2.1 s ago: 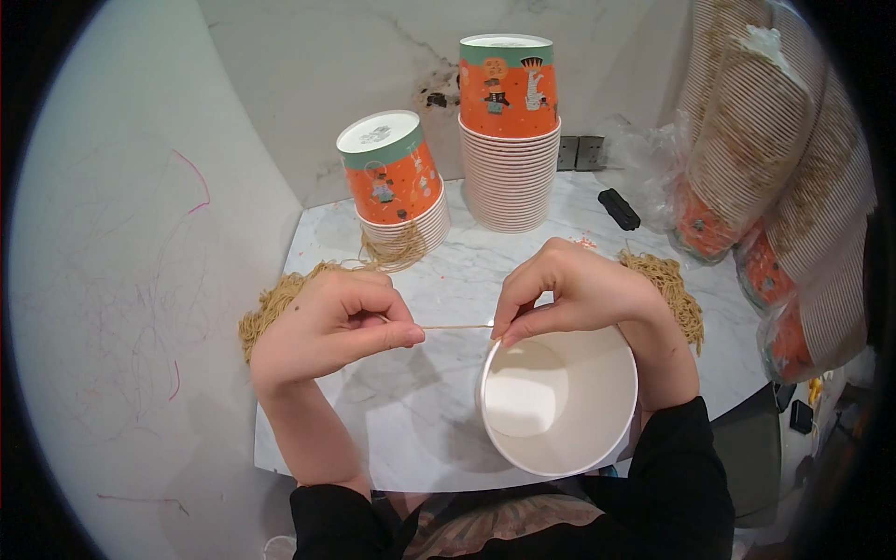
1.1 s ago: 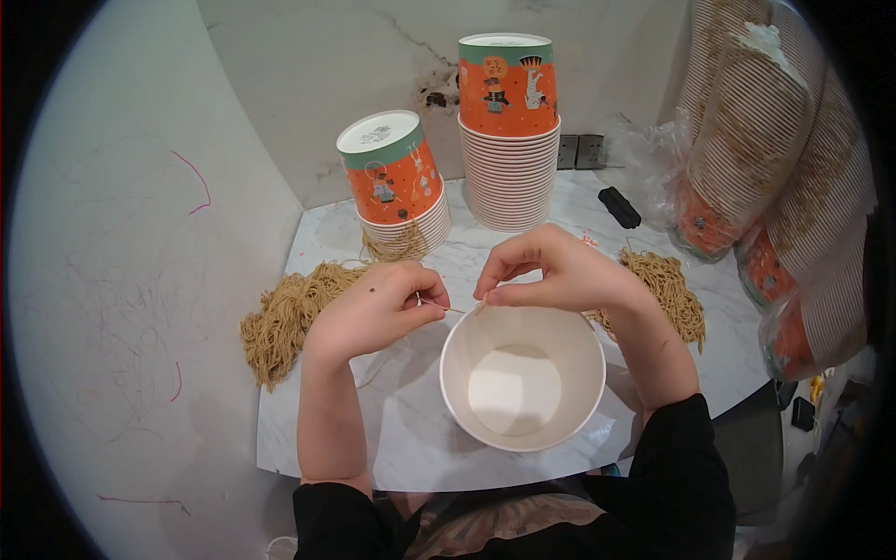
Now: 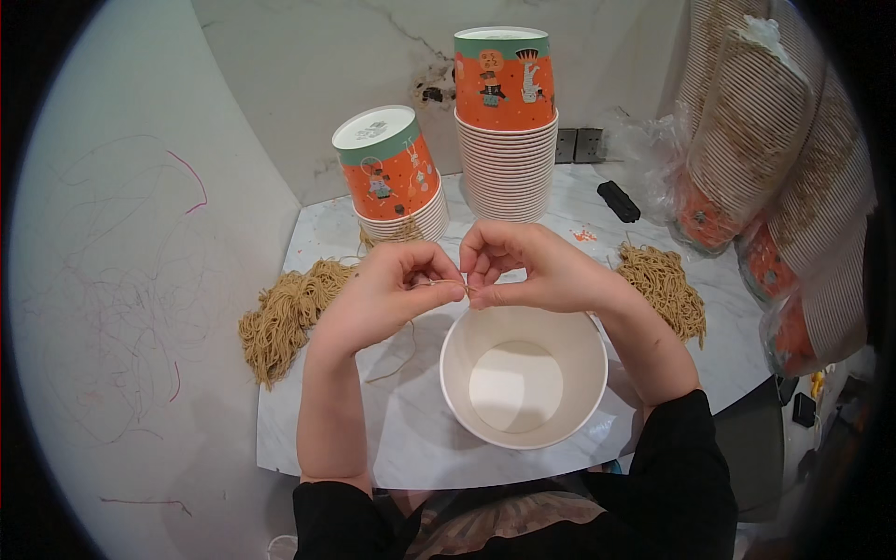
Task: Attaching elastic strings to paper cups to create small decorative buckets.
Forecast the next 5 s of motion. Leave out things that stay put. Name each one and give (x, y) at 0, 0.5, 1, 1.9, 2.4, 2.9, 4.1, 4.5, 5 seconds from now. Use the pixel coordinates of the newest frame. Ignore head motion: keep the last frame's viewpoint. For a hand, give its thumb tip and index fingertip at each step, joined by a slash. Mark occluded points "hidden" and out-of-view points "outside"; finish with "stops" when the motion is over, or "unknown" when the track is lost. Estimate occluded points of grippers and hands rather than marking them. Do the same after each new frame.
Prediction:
tan elastic string: (437, 283) (449, 295) (464, 290) (446, 291) (441, 293) (446, 277) (449, 262) stops
left hand: (462, 290)/(452, 291) (445, 302)/(446, 297) (469, 302)/(463, 297) (444, 299)/(436, 298) (442, 305)/(433, 296) (470, 290)/(454, 282) (469, 267)/(467, 269) (469, 263)/(468, 268) (466, 271)/(470, 263)
right hand: (475, 302)/(469, 272) (490, 297)/(475, 268) (488, 287)/(482, 262) (483, 288)/(485, 284) (480, 282)/(482, 279) (485, 283)/(481, 277) (476, 298)/(495, 279) (480, 281)/(492, 274) (484, 286)/(491, 278)

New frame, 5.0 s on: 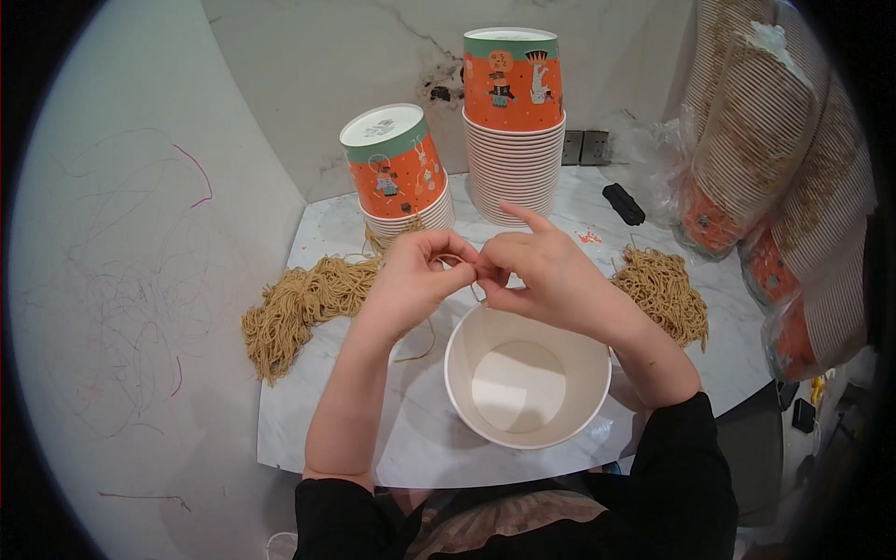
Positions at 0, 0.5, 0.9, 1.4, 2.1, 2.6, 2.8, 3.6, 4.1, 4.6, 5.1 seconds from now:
orange Halloween paper cup: (526, 371) (521, 342) (532, 343) (524, 331) (523, 331) (523, 332) (525, 331) (538, 343) (503, 323) (527, 348) (497, 320)
tan elastic string: (454, 259) (482, 231) (489, 234) (476, 246) (481, 251) (482, 254) (484, 250) (490, 254) (501, 262) (495, 250) (485, 238)
left hand: (471, 270)/(476, 262) (474, 229)/(469, 217) (485, 232)/(478, 220) (477, 228)/(471, 221) (474, 234)/(476, 230) (476, 245)/(478, 241) (481, 240)/(479, 233) (481, 251)/(480, 242) (492, 260)/(488, 243) (488, 250)/(475, 238) (475, 231)/(463, 223)
right hand: (490, 286)/(497, 277) (496, 233)/(498, 232) (500, 227)/(498, 227) (485, 247)/(489, 238) (494, 249)/(502, 244) (490, 252)/(496, 243) (497, 245)/(500, 236) (505, 242)/(503, 240) (520, 253)/(519, 246) (507, 247)/(508, 236) (500, 245)/(497, 230)

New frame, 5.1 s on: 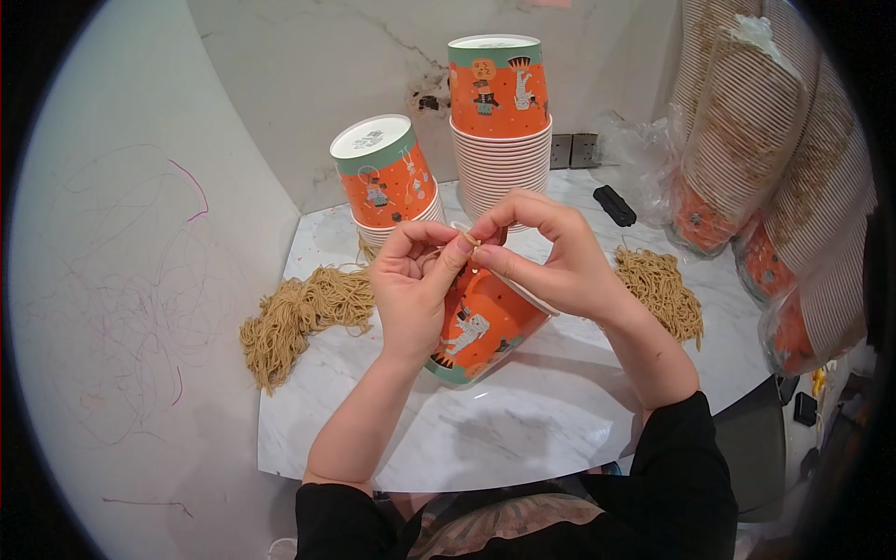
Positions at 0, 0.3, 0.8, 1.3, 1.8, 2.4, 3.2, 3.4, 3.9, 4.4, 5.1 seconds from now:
tan elastic string: (470, 245) (470, 239) (481, 246) (475, 248) (477, 249) (484, 260) (482, 263) (481, 266) (473, 266) stops
left hand: (460, 239)/(449, 231) (462, 242)/(451, 233) (466, 255)/(467, 252) (465, 244)/(469, 252) (460, 247)/(460, 257) (487, 262)/(485, 253) (469, 267)/(472, 264) (463, 268)/(469, 264) (460, 265)/(464, 253) (451, 272)/(457, 268) (460, 256)/(458, 267)
right hand: (484, 251)/(482, 237) (485, 241)/(483, 233) (488, 237)/(485, 240) (481, 245)/(482, 240) (487, 246)/(477, 231) (486, 249)/(484, 228) (496, 254)/(499, 240) (494, 260)/(498, 245) (484, 272)/(496, 269) stops

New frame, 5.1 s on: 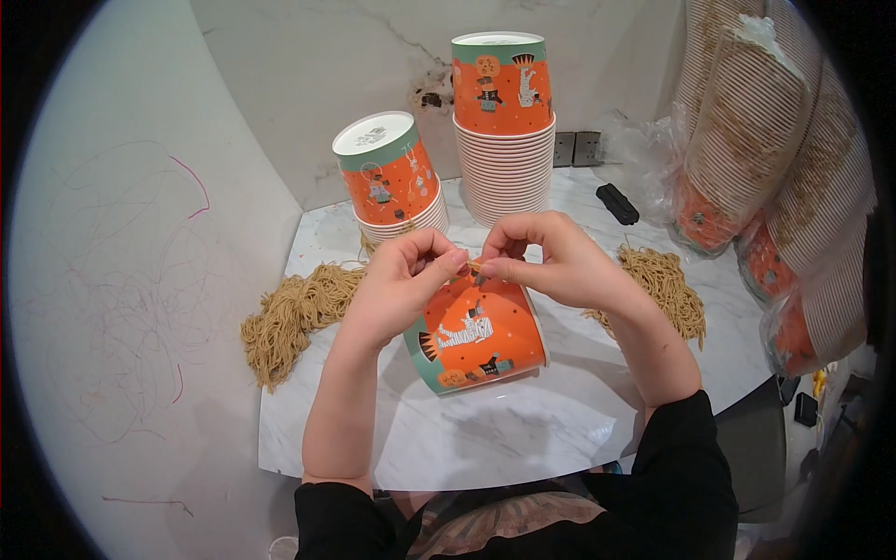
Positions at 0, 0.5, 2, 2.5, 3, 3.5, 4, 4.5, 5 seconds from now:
orange Halloween paper cup: (476, 328) (471, 328) (468, 345) (470, 351) (466, 343) (455, 342) stops
left hand: (464, 253)/(461, 265) (457, 281)/(454, 265) (483, 284)/(454, 254) (488, 292)/(461, 257) (480, 275)/(492, 251) (463, 252)/(463, 248) (463, 261)/(454, 259) (472, 266)/(469, 255) (453, 252)/(465, 238)
right hand: (487, 269)/(496, 267) (491, 272)/(495, 269) (510, 265)/(510, 248) (509, 287)/(507, 270) (513, 282)/(525, 261) (492, 278)/(501, 264) (495, 284)/(498, 274) (493, 277)/(493, 258) (478, 272)/(475, 265)

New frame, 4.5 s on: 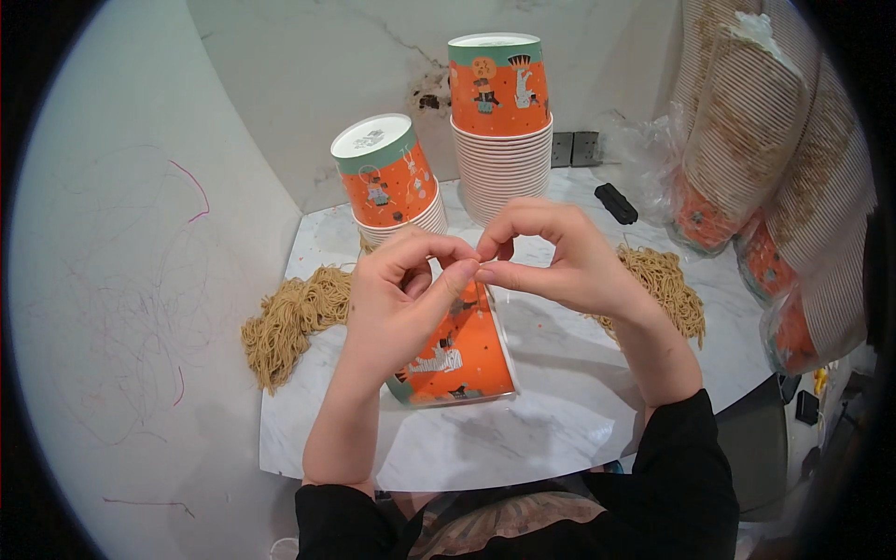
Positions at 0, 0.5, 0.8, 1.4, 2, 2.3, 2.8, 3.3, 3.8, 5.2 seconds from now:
orange Halloween paper cup: (455, 350) (452, 345) (458, 346) (446, 354) (431, 355) (438, 355) (437, 365) (466, 342) (459, 305) (453, 282)
tan elastic string: (476, 266) (458, 268) (454, 275) (441, 269) (419, 273) (430, 276) (478, 315) (502, 265) (547, 230) (546, 203)
left hand: (468, 269)/(465, 257) (448, 255)/(460, 241) (443, 259)/(443, 247) (415, 245)/(376, 223) (347, 227)/(309, 208) (368, 224)/(348, 206) (460, 268)/(454, 249) (520, 383)/(502, 320) (453, 299)/(465, 258) (398, 233)/(402, 241)
right hand: (489, 279)/(489, 260) (473, 274)/(471, 267) (476, 286)/(481, 278) (482, 299)/(485, 293) (494, 315)/(491, 312) (497, 317)/(498, 314) (472, 278)/(468, 317) (541, 174)/(523, 204) (645, 123)/(640, 138) (727, 121)/(720, 135)

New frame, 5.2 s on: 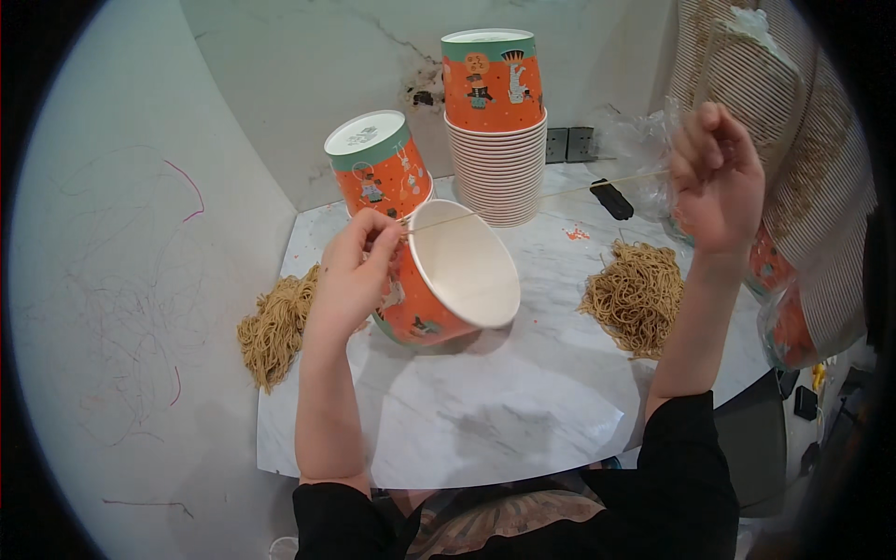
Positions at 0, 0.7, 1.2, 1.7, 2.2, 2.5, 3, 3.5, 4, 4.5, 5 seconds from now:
orange Halloween paper cup: (444, 277) (440, 302) (440, 302) (440, 302) (440, 302) (444, 290) (502, 322) (468, 293) (451, 288) (442, 293) (436, 281)
tan elastic string: (539, 197) (491, 279) (494, 297) (470, 291) (490, 290) (467, 236) (571, 210) (481, 274) (483, 268) (486, 268) (507, 262)
left hand: (391, 230)/(395, 237) (352, 268)/(348, 259) (454, 279)/(460, 266) (451, 288)/(450, 277) (474, 274)/(472, 276) (521, 323)/(507, 299) (450, 317)/(474, 286) (449, 286)/(453, 238) (455, 287)/(459, 235) (468, 289)/(475, 240) (446, 252)/(438, 257)
right hand: (722, 114)/(714, 128) (561, 188)/(552, 222) (512, 262)/(508, 280) (481, 294)/(473, 273) (508, 271)/(493, 257) (576, 173)/(567, 163) (604, 160)/(607, 148) (503, 277)/(503, 263) (512, 292)/(499, 269) (508, 281)/(502, 264) (513, 257)/(511, 239)

